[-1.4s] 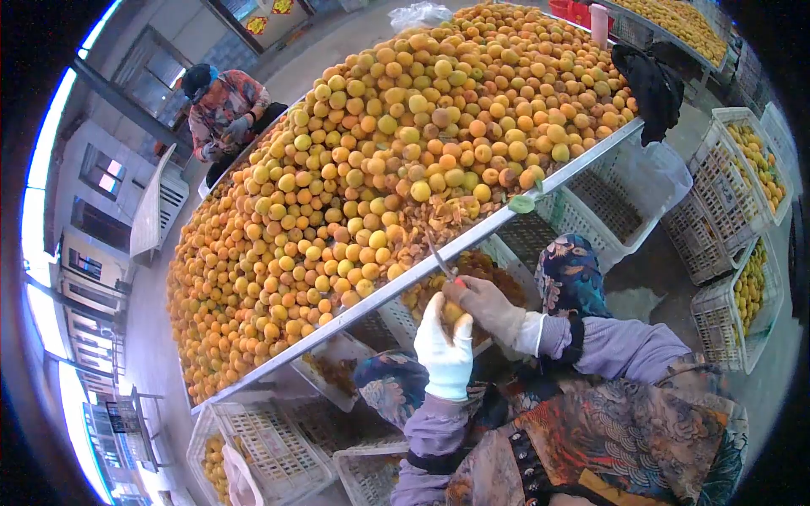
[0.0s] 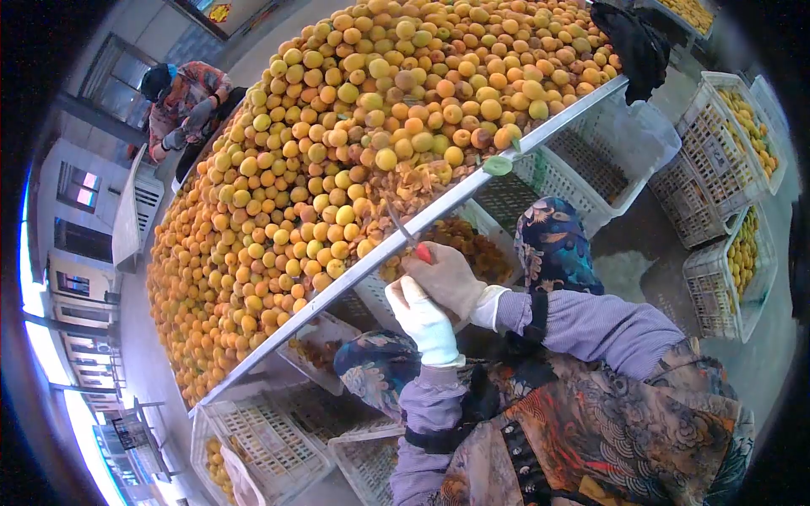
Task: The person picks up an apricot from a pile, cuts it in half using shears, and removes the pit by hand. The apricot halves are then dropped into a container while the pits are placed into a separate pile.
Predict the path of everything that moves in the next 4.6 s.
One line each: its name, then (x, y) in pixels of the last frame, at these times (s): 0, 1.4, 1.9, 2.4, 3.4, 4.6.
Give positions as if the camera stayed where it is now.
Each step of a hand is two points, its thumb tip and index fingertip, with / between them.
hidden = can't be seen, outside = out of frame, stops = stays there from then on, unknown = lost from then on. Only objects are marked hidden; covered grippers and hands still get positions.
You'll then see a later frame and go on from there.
red-handled pitting knife: (421, 250) (444, 201) (452, 223) (465, 216) (477, 192) (453, 202)
orange apricot: (415, 283) (423, 301) (437, 287) (439, 284) (445, 277) (448, 289)
left hand: (406, 281)/(412, 277) (398, 294)/(428, 279) (414, 285)/(444, 273) (413, 284)/(440, 266) (451, 272)/(449, 266) (445, 285)/(441, 278)
right hand: (405, 261)/(409, 265) (426, 212)/(415, 236) (415, 232)/(424, 254) (429, 219)/(435, 248) (459, 190)/(466, 209) (435, 209)/(437, 221)

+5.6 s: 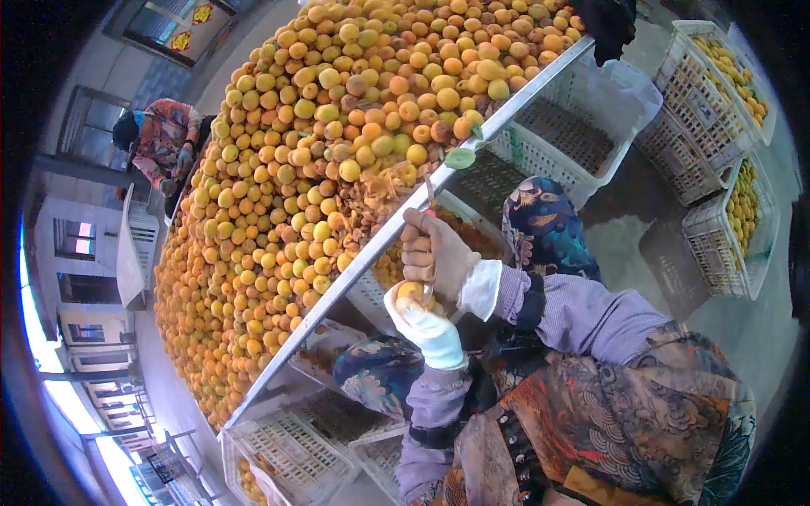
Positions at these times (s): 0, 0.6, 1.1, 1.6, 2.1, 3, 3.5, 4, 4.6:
red-handled pitting knife: (430, 213) (423, 240) (445, 218) (449, 199) (450, 211) (454, 226) (468, 203) (475, 221) (473, 232)
orange apricot: (414, 297) (424, 290) (430, 285) (430, 285) (444, 303) (451, 315) (448, 292) (443, 287) (440, 287)
left hand: (404, 297)/(410, 282) (430, 300)/(413, 281) (432, 287)/(436, 272) (440, 281)/(424, 266) (468, 308)/(430, 281) (474, 322)/(439, 287) (443, 294)/(449, 274) (442, 284)/(438, 266) (435, 289)/(426, 262)
right hand: (408, 216)/(418, 235) (391, 256)/(397, 262) (414, 226)/(420, 245) (426, 198)/(450, 223) (426, 215)/(451, 234) (432, 227)/(453, 245) (441, 203)/(445, 234) (443, 230)/(449, 255) (449, 232)/(446, 261)

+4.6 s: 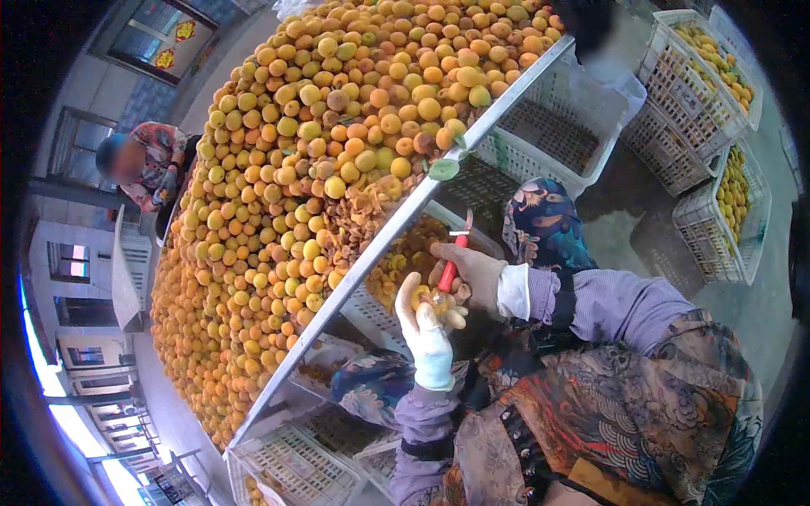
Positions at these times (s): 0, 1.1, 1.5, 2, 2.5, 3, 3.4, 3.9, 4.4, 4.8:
red-handled pitting knife: (461, 243) (441, 237) (448, 200) (443, 266) (445, 260) (442, 253) (443, 248) (438, 241) (422, 258) (411, 267)
orange apricot: (430, 301) (424, 303) (418, 310) (409, 308) (402, 298) hidden hidden hidden hidden hidden
yellow apricot: hidden hidden hidden hidden hidden hidden (301, 264) (378, 297) hidden hidden
left hand: (424, 304)/(415, 277) (429, 309)/(414, 281) (415, 311)/(408, 286) (389, 307)/(404, 288) (380, 299)/(388, 280) (291, 276)/(286, 269) (307, 257)/(289, 248) (384, 297)/(367, 280) (267, 357)/(248, 359) (277, 318)/(255, 322)
right hand: (436, 245)/(435, 274) (416, 249)/(424, 273) (424, 210)/(433, 235) (423, 284)/(433, 291) (423, 279)/(438, 289) (420, 273)/(435, 282) (422, 269)/(441, 278) (421, 259)/(431, 268) (409, 269)/(424, 284) (398, 280)/(414, 295)

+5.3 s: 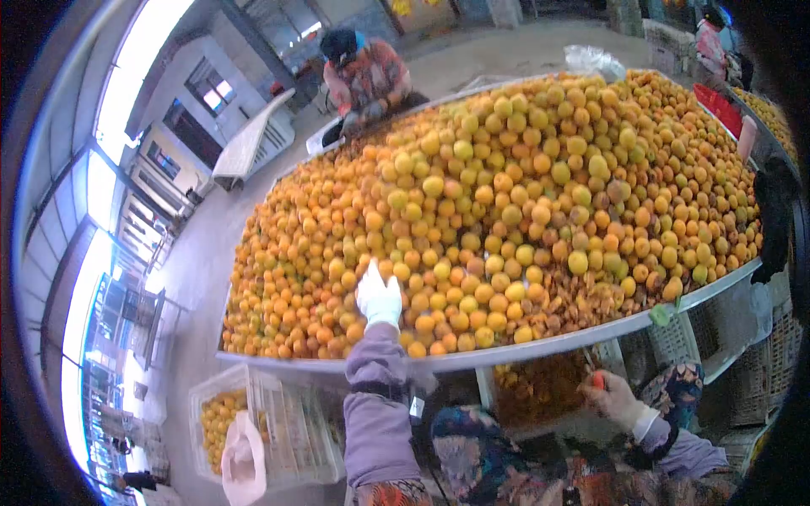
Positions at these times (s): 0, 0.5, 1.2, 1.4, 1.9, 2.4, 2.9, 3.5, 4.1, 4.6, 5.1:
red-handled pitting knife: (597, 379) (585, 380) (597, 385) (592, 386) (600, 398) (607, 409) (606, 409) (601, 405) (595, 399) stops
orange apricot: hidden hidden hidden (473, 295) (567, 378) (587, 393) (584, 388) (586, 385) (584, 378) stops
left hand: (394, 279)/(372, 261) (396, 277)/(376, 265) (486, 320)/(472, 286) (488, 316)/(474, 283) (562, 393)/(560, 360) (578, 404)/(582, 372) (582, 401)/(580, 370) (586, 398)/(584, 368) (579, 382)/(590, 374) (567, 378)/(580, 370) (573, 381)/(583, 366)
right hand: (586, 391)/(588, 388) (582, 392)/(586, 379) (594, 394)/(592, 387) (587, 395)/(588, 389) (599, 405)/(588, 413) (607, 414)/(598, 424) (606, 413)/(598, 425) (601, 415)/(590, 428) (597, 404)/(584, 422) (594, 408)/(581, 428) (599, 401)/(587, 425)

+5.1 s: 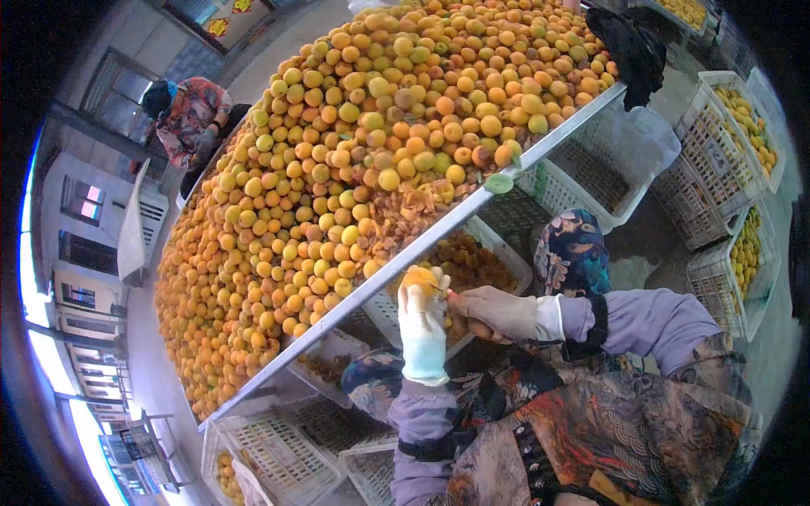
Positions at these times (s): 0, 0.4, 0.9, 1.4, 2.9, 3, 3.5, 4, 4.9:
red-handled pitting knife: (451, 295) (455, 301) (457, 304) (457, 304) (455, 304) (450, 298) (451, 269) (458, 261) (431, 259)
orange apricot: (420, 281) (430, 287) (432, 293) (436, 292) (434, 287) (429, 285) (455, 306) (443, 294) (424, 287)
left hand: (407, 290)/(423, 271) (411, 289)/(434, 276) (412, 293)/(439, 280) (413, 292)/(445, 281) (413, 284)/(445, 278) (410, 286)/(435, 274) (483, 311)/(438, 284) (462, 289)/(442, 282) (428, 283)/(418, 278)
right hand: (451, 297)/(461, 324) (452, 306)/(456, 324) (456, 304)/(466, 334) (459, 301)/(468, 333) (451, 303)/(462, 330) (452, 301)/(460, 325) (445, 270)/(438, 281) (439, 270)/(436, 276) (418, 266)/(418, 274)

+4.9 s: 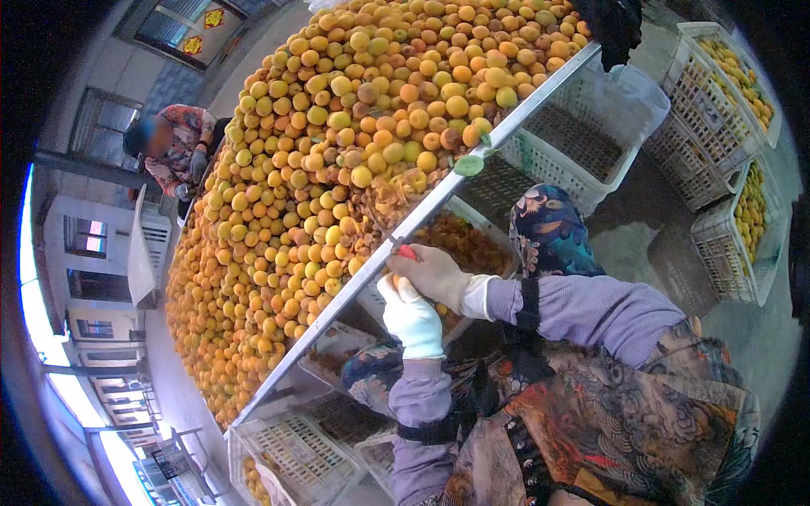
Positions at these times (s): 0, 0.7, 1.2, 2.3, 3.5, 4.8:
red-handled pitting knife: (405, 252) (399, 260) (419, 237) (420, 251) (423, 251) (428, 225)
orange apricot: (400, 281) (405, 293) (409, 302) (415, 287) (441, 315) (435, 294)
left hand: (400, 277)/(394, 272) (391, 280)/(403, 261) (384, 300)/(419, 295) (428, 294)/(396, 274) (460, 322)/(444, 296) (439, 302)/(433, 293)
right hand: (391, 261)/(396, 267) (394, 269)/(401, 268) (406, 253)/(404, 257) (408, 264)/(409, 266) (396, 270)/(407, 282) (420, 228)/(416, 241)

